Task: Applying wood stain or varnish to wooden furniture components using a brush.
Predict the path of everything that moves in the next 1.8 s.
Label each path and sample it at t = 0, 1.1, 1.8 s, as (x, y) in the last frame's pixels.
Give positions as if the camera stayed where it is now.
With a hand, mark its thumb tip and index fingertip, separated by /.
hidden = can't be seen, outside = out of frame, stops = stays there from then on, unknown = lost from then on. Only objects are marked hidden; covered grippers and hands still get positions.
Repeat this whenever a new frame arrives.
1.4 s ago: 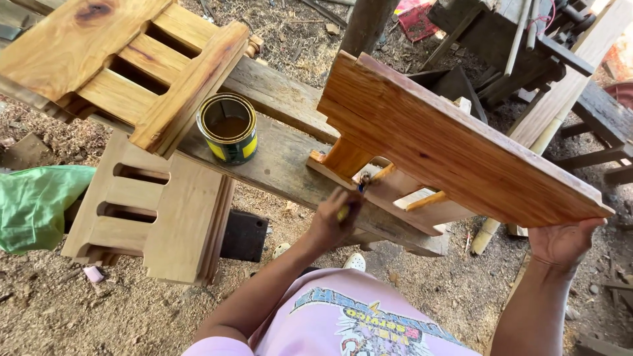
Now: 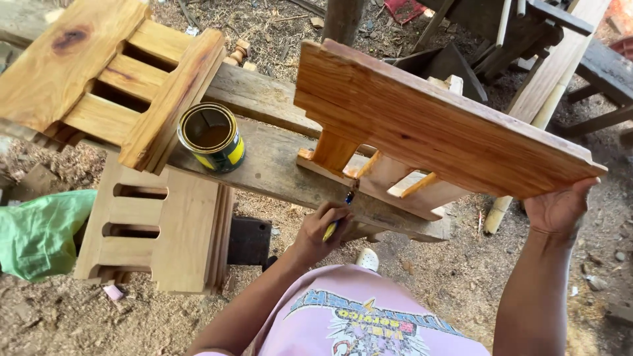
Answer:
paintbrush with yellow and blue handle: (342, 210) (424, 212) (413, 216)
slotted wooden furniture panel: (420, 135) (442, 140) (461, 148)
left hand: (349, 220)/(347, 211) (430, 232)/(432, 226) (425, 214)/(421, 209)
right hand: (592, 181)/(561, 149) (592, 180)/(559, 147) (580, 185)/(550, 156)

